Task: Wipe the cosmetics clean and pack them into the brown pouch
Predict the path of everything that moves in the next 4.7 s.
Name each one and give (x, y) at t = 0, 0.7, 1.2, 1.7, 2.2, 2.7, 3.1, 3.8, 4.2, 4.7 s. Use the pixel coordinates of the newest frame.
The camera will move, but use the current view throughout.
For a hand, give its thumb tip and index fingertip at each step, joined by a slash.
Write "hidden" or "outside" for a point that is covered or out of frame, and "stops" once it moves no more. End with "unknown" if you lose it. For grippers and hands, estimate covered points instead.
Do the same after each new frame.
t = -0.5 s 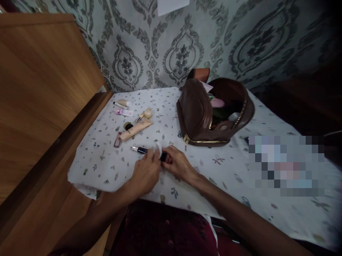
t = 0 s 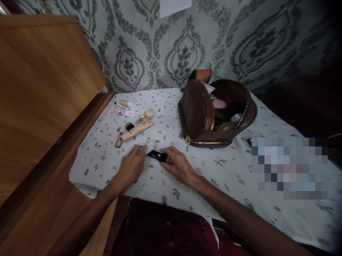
black cosmetic tube: (155, 155) (149, 153) (151, 160) (148, 158) (147, 161) (142, 162) (147, 166) (149, 165) (195, 143) (267, 57)
white wipe: (148, 149) (163, 154) (138, 150) (163, 161) (134, 156) (160, 163) (135, 159) (146, 160) (163, 143) (219, 81)
left hand: (142, 156)/(146, 147) (154, 168)/(162, 156) (130, 158)/(135, 149) (152, 175)/(161, 160) (127, 164)/(131, 156) (150, 177)/(157, 165) (128, 167)/(132, 161) (139, 170)/(146, 162) (165, 140)/(162, 137) (212, 79)/(220, 76)
right hand: (163, 162)/(158, 150) (166, 160)/(165, 165) (155, 170)/(156, 160) (163, 167)/(158, 150) (162, 165)/(158, 164) (163, 167)/(159, 163) (156, 172)/(156, 166) (161, 165)/(163, 171) (262, 130)/(250, 151) outside

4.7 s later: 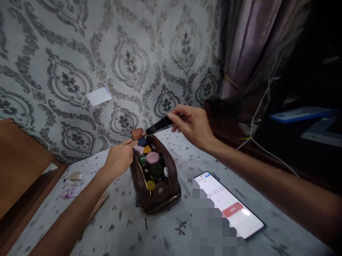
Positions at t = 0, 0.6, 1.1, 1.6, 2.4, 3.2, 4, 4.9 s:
black cosmetic tube: (159, 125) (140, 136) hidden hidden hidden hidden hidden hidden
white wipe: (137, 147) hidden hidden (122, 152) (68, 200) hidden outside outside
slim gold cosmetic tube: (95, 189) (95, 189) (95, 189) (95, 189) (95, 189) (117, 233) outside (116, 248)
left hand: (129, 150)/(137, 142) (132, 154)/(139, 148) (135, 152)/(142, 147) (121, 157)/(124, 148) (69, 202)/(76, 196) outside/(87, 248) outside outside/(86, 250)
right hand: (167, 115)/(171, 123) (137, 127)/(138, 130) (142, 143)/(140, 146) (144, 143)/(142, 148) (107, 239)/(107, 250) (113, 241)/(108, 232) outside outside

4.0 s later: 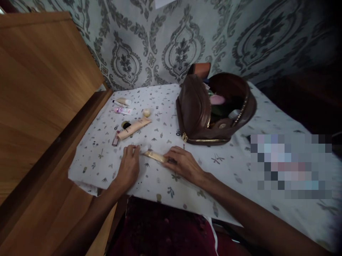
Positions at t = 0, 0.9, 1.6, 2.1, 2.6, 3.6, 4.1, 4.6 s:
white wipe: (142, 150) (142, 148) (147, 150) (167, 156) (145, 139) (152, 144) (165, 155) hidden
slim gold cosmetic tube: (155, 156) (155, 153) (158, 154) (149, 147) (153, 153) (160, 151) (160, 135) (159, 136)
left hand: (133, 156)/(142, 146) (135, 151)/(142, 143) (142, 149)/(148, 147) (158, 157)/(165, 155) (140, 141)/(144, 140) (149, 141)/(155, 140) (167, 148)/(165, 142) unknown
right hand: (163, 163)/(164, 159) (166, 157)/(162, 156) (168, 154)/(162, 151) (164, 163)/(167, 163) (163, 163)/(160, 160) (166, 158)/(165, 156) (168, 149)/(169, 151) (176, 162)/(177, 164)

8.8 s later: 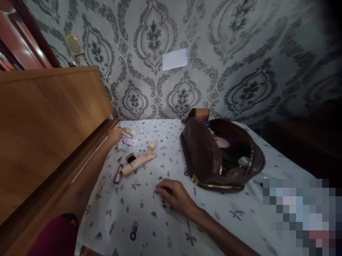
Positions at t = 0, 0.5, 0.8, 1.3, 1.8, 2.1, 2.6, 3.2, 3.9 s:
white wipe: hidden hidden hidden hidden (143, 184) (154, 201) (164, 205) (146, 198) (151, 189)
white tube with black cap: (127, 134) (137, 148) (145, 159) (169, 190) (164, 198) (168, 201) (172, 204) (163, 200) (165, 188)
left hand: (123, 133)/(125, 132) (131, 135)/(129, 135) unknown
right hand: (158, 188)/(155, 191) (159, 193)/(156, 191) (159, 193)/(156, 189) (162, 197)/(162, 184) (174, 202)/(172, 195) (176, 204)/(176, 205) (178, 206)/(178, 209) (173, 199)/(174, 204) (176, 199)/(176, 202)

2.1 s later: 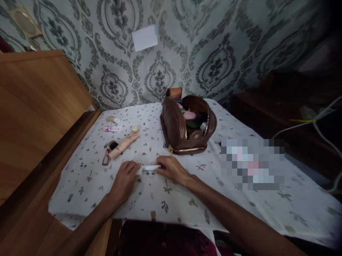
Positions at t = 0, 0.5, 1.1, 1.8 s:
white wipe: (139, 170) (148, 171) (130, 167) (133, 160)
white tube with black cap: (150, 168) (153, 169) (144, 166) (144, 156)
left hand: (133, 171)/(144, 165) (145, 174)/(150, 164) (130, 157)/(129, 164) (133, 142)/(134, 150)
right hand: (157, 169)/(157, 169) (158, 170)/(158, 171) (151, 163)/(154, 168) (152, 161)/(154, 165)

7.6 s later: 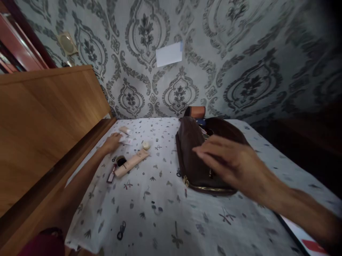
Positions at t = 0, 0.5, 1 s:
white wipe: hidden (127, 141) (164, 197)
pink and white tube: (126, 141) (136, 135) (161, 175)
left hand: (120, 143)/(124, 137) (131, 144)/(130, 142) (165, 202)/(166, 183)
right hand: (201, 152)/(194, 155) (169, 190)/(163, 182) (168, 188)/(158, 183)

